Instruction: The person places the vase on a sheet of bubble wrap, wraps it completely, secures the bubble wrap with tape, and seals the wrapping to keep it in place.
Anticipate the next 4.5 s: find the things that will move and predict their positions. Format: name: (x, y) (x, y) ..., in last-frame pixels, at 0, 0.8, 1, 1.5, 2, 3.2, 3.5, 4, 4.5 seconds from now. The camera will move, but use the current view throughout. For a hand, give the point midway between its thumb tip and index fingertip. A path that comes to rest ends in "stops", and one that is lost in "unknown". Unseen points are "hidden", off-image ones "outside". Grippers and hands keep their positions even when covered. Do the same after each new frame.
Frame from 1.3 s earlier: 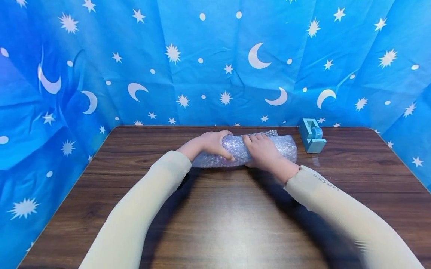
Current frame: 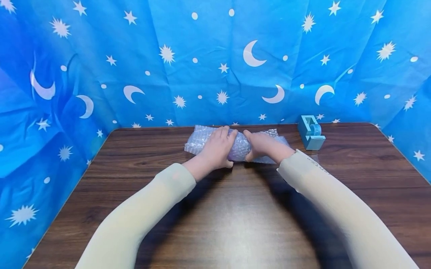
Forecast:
vase wrapped in bubble wrap: (238, 146) (237, 150) (239, 153) (239, 151) (238, 149) (236, 148) (236, 149) (238, 158) (240, 164)
left hand: (226, 147) (225, 149) (225, 151) (225, 149) (226, 147) (221, 149) (220, 149) (219, 156) (223, 160)
right hand: (235, 145) (235, 152) (236, 152) (235, 155) (232, 149) (233, 149) (232, 149) (234, 158) (234, 164)

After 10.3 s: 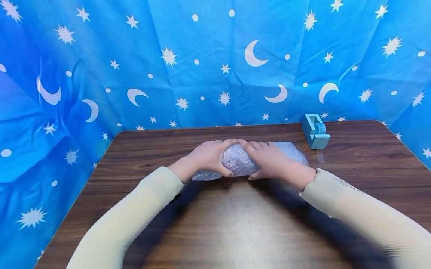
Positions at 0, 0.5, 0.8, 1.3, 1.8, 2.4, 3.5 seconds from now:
left hand: (226, 156) (228, 157) (230, 160) (228, 161) (228, 152) (227, 151) (242, 165)
right hand: (235, 158) (237, 158) (238, 158) (236, 156) (235, 148) (229, 143) (222, 139)

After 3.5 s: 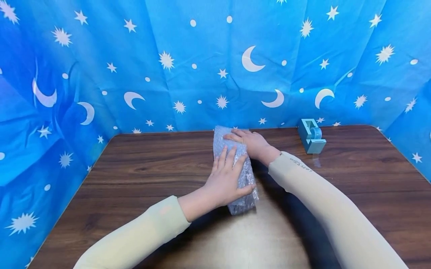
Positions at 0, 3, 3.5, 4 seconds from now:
left hand: (239, 168) (234, 175) stops

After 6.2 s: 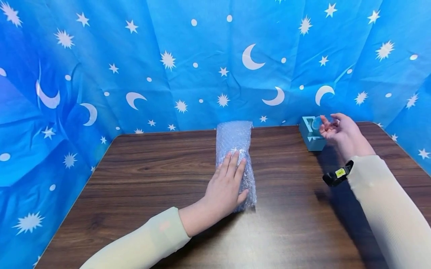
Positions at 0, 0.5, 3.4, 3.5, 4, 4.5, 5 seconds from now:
strip of clear tape: hidden hidden (314, 152) (308, 152) (263, 143) (236, 142) (231, 148)
right hand: (318, 116) (312, 132) (299, 155) (296, 155) (257, 148) (229, 145) (226, 148)

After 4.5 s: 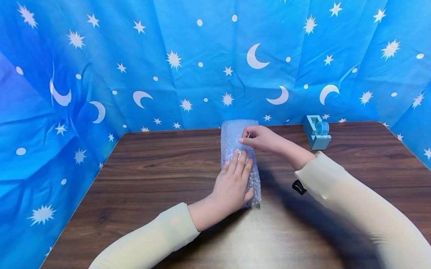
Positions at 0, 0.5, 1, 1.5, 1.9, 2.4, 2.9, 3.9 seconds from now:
strip of clear tape: (240, 140) (235, 146) (237, 145) (248, 145) (249, 150) (251, 153) (249, 152) hidden
right hand: (234, 143) (230, 146) (235, 147) (247, 147) (248, 154) (248, 158) (249, 159) unknown

